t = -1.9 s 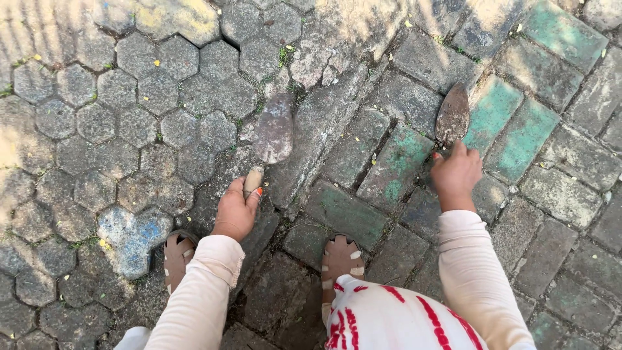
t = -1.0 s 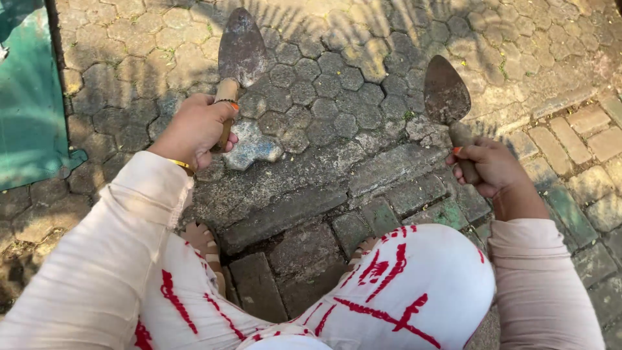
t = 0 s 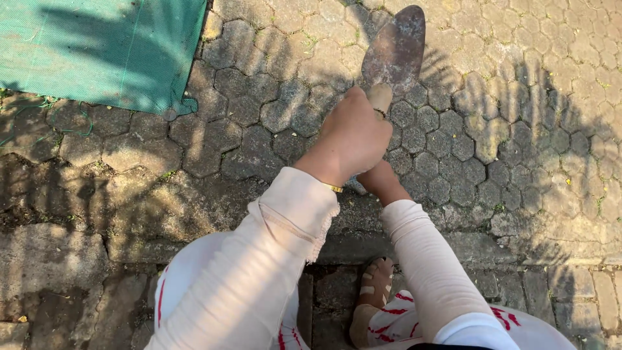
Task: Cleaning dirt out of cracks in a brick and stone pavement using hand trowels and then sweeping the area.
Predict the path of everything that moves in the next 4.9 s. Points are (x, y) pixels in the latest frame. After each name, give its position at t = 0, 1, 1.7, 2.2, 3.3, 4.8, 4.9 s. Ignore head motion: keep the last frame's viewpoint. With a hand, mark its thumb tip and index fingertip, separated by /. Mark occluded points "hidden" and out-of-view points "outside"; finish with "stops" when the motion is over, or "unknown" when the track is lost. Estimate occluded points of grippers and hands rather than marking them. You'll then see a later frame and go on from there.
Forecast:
large trowel with light wooden handle: (388, 74) (368, 83) (369, 82) (362, 83) (364, 78) (353, 87) (352, 88)
small rusty trowel with dark handle: (389, 158) (369, 158) (373, 158) (371, 153) (376, 136) (375, 146) (375, 146)
left hand: (380, 124)/(357, 103) (360, 130)/(344, 112) (362, 129)/(343, 110) (356, 127)/(337, 108) (354, 119)/(342, 109) (351, 137)/(328, 126) (349, 137)/(328, 123)
right hand: (359, 173)/(362, 157) (373, 175)/(370, 153) (374, 167)/(369, 146) (373, 170)/(372, 151) (375, 153)/(380, 143) (347, 139)/(344, 136) (354, 142)/(355, 136)

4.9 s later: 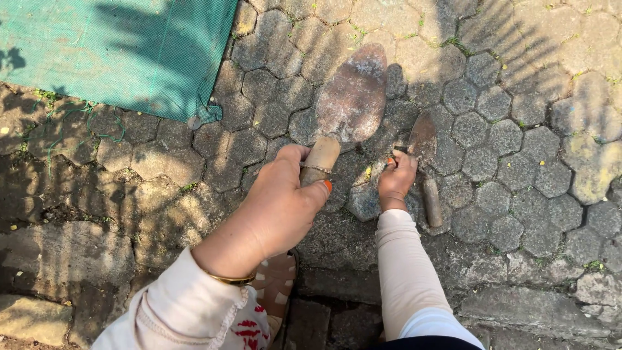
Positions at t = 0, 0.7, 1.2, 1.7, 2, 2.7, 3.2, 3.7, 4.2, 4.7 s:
large trowel with light wooden handle: (339, 120) (349, 125) (351, 130) (349, 126) (352, 124) (342, 124) (341, 120) (350, 125) (346, 119) (344, 120)
left hand: (325, 184)/(310, 159) (333, 187)/(318, 166) (335, 191)/(320, 167) (336, 189)/(318, 164) (340, 184)/(322, 163) (329, 180)/(315, 160) (331, 176)/(313, 152) (339, 181)/(321, 155) (337, 174)/(320, 149) (335, 176)/(318, 152)
right hand: (395, 160)/(396, 154) (375, 161)/(378, 160) (368, 167)/(368, 163) (379, 179)/(376, 181) (355, 174)/(359, 168) (329, 192)/(340, 180) (339, 221)/(335, 208) (339, 213)/(330, 197) (343, 224)/(338, 217) (348, 217)/(336, 207)

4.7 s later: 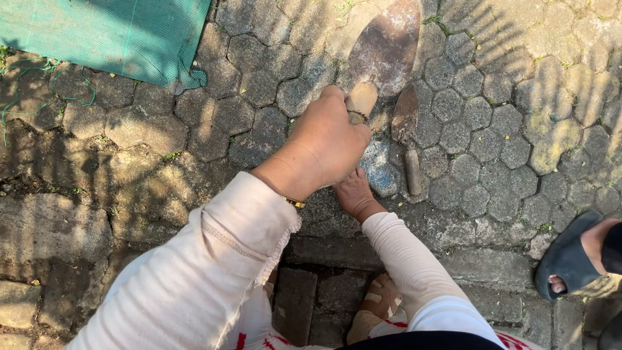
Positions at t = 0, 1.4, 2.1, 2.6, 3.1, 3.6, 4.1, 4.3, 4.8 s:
large trowel with light wooden handle: (375, 72) (384, 71) (390, 55) (393, 54) (384, 55) (386, 50) (369, 54) stops
small rusty trowel with dark handle: (408, 138) (393, 142) (406, 147) (406, 140) (406, 134) (389, 155) (389, 113) (388, 117) (375, 107)
left hand: (362, 133)/(340, 108) (365, 131)/(346, 108) (376, 116)/(356, 85) (375, 111)/(362, 88) (372, 112)/(353, 89) (374, 106)/(353, 81) (360, 114)/(337, 88) stops
right hand: (341, 185)/(329, 175) (389, 180)/(393, 168) (418, 182)/(414, 156) (418, 180)/(413, 150) (415, 176)/(416, 143) (397, 183)/(397, 158) (393, 145)/(394, 123) (395, 148)/(393, 123) (375, 113)/(382, 111)

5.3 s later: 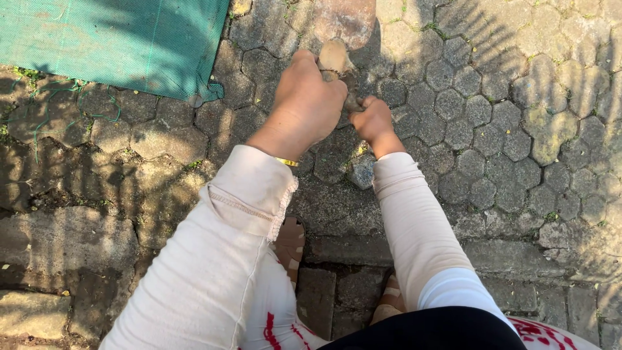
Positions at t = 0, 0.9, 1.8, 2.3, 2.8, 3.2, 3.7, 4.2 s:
large trowel with light wooden handle: (340, 33) (361, 45) (428, 169) (442, 160) (435, 137) (405, 130) (402, 133) (403, 128)
small rusty trowel with dark handle: (353, 101) (377, 158) (440, 217) (380, 198) (362, 225) (343, 220) stops
left hand: (339, 86)/(318, 67) (355, 89)/(339, 76) (401, 221)/(386, 194) (419, 216)/(400, 187) (423, 190)/(403, 166) (392, 182)/(376, 160) stops
right hand: (351, 116)/(356, 106) (385, 178)/(385, 173) (433, 230)/(437, 224) (388, 224)/(396, 203) (371, 245)/(374, 231) (356, 235)/(352, 227) (354, 234)/(347, 231) (353, 240)/(348, 231)

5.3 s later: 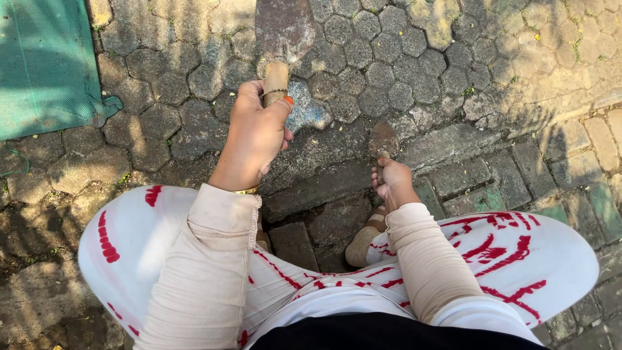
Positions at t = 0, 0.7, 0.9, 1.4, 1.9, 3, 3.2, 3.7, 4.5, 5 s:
large trowel with light wooden handle: (281, 51) (298, 51) (304, 47) (423, 53) (407, 62) (377, 75) (377, 74) (379, 81) (373, 79) (365, 86)
small rusty trowel with dark handle: (383, 151) (404, 141) (430, 123) (487, 115) (457, 153) (486, 149) (488, 146) (490, 148) (474, 93) (456, 83)
left hand: (288, 100)/(275, 87) (298, 102)/(285, 89) (302, 99)/(290, 88) (384, 103)/(372, 90) (373, 103)/(364, 91) (352, 104)/(346, 100) (353, 103)/(347, 100) (353, 106)/(346, 101) (354, 109)/(345, 104) (352, 115)/(343, 112)
right hand: (380, 160)/(379, 160) (401, 148)/(397, 146) (430, 131)/(423, 127) (486, 131)/(494, 124) (451, 169)/(457, 168) (479, 166)/(485, 166) (482, 164)/(492, 160) (496, 168)/(496, 163) (472, 114)/(470, 113) (461, 102)/(462, 101)

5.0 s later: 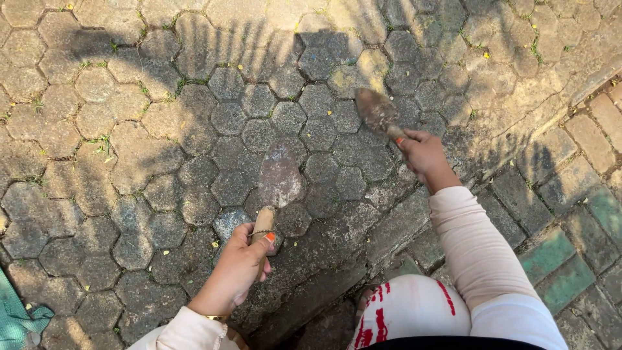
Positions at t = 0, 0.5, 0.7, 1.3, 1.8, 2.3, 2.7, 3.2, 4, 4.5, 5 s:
large trowel with light wooden handle: (274, 197) (296, 193) (283, 193) (345, 163) (420, 231) outside outside outside outside outside hidden
small rusty trowel with dark handle: (387, 123) (318, 205) (302, 210) (364, 174) (433, 249) outside outside outside outside hidden hidden
left hand: (269, 241)/(263, 227) (302, 217)/(303, 213) (297, 215)/(294, 211) (286, 222)/(295, 216) (287, 224)/(286, 214) (271, 212)/(274, 210) (267, 208)/(269, 210) (292, 261)/(294, 243) (433, 160)/(430, 136) outside outside
right hand: (400, 140)/(402, 133) (319, 213)/(318, 226) (305, 216)/(296, 225) (362, 197)/(359, 186) (423, 278)/(428, 269) outside (470, 326)/(481, 326) (429, 333)/(432, 299) outside outside outside

